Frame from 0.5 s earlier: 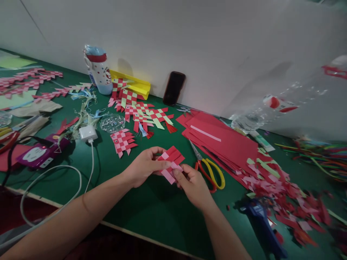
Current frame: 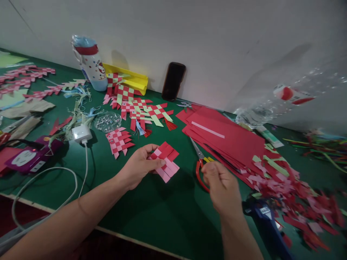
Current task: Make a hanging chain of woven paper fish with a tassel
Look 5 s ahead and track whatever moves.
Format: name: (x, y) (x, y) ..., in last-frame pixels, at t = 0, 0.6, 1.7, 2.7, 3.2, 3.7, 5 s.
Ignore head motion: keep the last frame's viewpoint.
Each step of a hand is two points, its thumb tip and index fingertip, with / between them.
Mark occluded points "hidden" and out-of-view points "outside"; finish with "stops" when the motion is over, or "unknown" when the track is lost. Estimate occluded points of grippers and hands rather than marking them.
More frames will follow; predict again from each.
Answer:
red and pink woven paper piece: (165, 161) (174, 180) (170, 179) (158, 184) (139, 188) stops
left hand: (168, 161)/(163, 153) (177, 180)/(174, 169) (172, 178)/(170, 173) (148, 180)/(160, 168) (138, 204)/(142, 187) (137, 204)/(143, 189) (133, 204)/(141, 190)
right hand: (207, 163)/(203, 173) (172, 175)/(174, 171) unknown

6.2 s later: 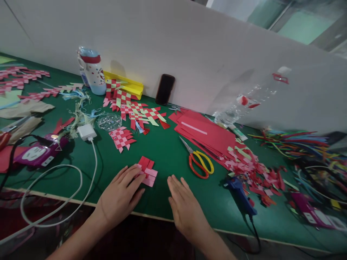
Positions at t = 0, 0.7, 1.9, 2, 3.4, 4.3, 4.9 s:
left hand: (139, 187)/(145, 177) (171, 186)/(173, 186) (174, 196)/(171, 207) (170, 191)/(168, 200) (179, 212)/(170, 215) (144, 188)/(144, 191) (146, 189)/(145, 191)
right hand: (173, 194)/(166, 178) (195, 199)/(182, 183) (233, 203)/(204, 178) (236, 202)/(206, 177) (174, 208)/(179, 225) (209, 155)/(209, 153) (257, 167)/(252, 166)

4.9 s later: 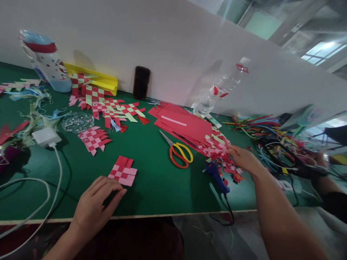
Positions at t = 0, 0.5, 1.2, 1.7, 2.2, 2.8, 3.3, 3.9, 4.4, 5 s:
left hand: (123, 189)/(122, 191) (123, 187)/(123, 192) (107, 169)/(116, 166) (92, 173)/(107, 162) (96, 172)/(106, 163) (97, 172)/(106, 165) stops
right hand: (229, 150)/(226, 150) (234, 140)/(234, 146) (157, 155)/(156, 147) (110, 131)/(104, 127) (84, 120)/(84, 123) (84, 116)/(85, 120) (96, 119)/(81, 119) (77, 121)/(69, 124) (76, 119)/(75, 121) (72, 119)/(74, 123)

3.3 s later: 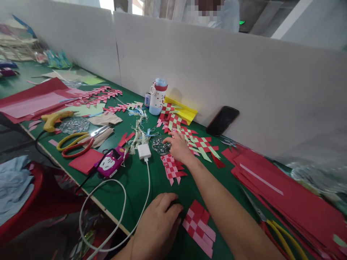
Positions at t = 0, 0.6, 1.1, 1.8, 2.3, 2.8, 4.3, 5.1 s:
left hand: (174, 215)/(182, 210) (173, 215)/(182, 210) (174, 215)/(182, 211) (174, 215)/(182, 211) (174, 215)/(183, 210) (174, 216)/(183, 211) (116, 235)/(123, 216) unknown
right hand: (174, 148)/(162, 143) (160, 145)/(154, 145) (160, 143)/(158, 144) (158, 143)/(157, 145) (167, 141)/(164, 144) (172, 143)/(164, 142) unknown

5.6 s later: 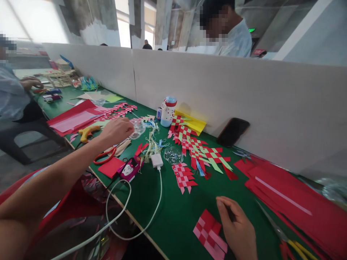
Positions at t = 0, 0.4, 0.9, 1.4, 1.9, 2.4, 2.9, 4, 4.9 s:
clear flower-shaped box of googly eyes: hidden (182, 197) (181, 206) (179, 204) stops
right hand: (219, 202)/(217, 203) (217, 206)/(214, 204) (213, 208)/(210, 206) (197, 205)/(192, 198) (191, 197)/(185, 195) (193, 195)/(187, 194) (186, 193)/(184, 195) (195, 194)/(185, 196) (199, 213)/(183, 206)

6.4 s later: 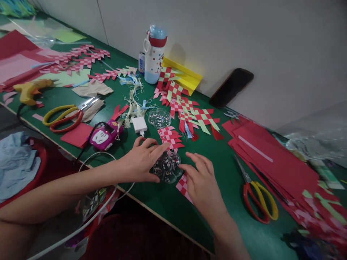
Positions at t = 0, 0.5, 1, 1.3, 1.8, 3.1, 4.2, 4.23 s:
clear flower-shaped box of googly eyes: (167, 167) (168, 168) (168, 168) (168, 168) (168, 168) (164, 168) (160, 175) (160, 175)
left hand: (159, 178)/(168, 146) (158, 177)/(173, 149) (157, 178)/(172, 149) (157, 178)/(173, 149) (157, 177)/(172, 149) (158, 181)/(169, 141) (148, 189)/(164, 148) (148, 189)/(164, 149)
right hand: (192, 172)/(179, 168) (195, 172)/(180, 164) (191, 169)/(177, 158) (191, 167)/(177, 159) (191, 168)/(176, 157) (181, 173)/(167, 166) (187, 163)/(175, 151) (186, 161)/(173, 149)

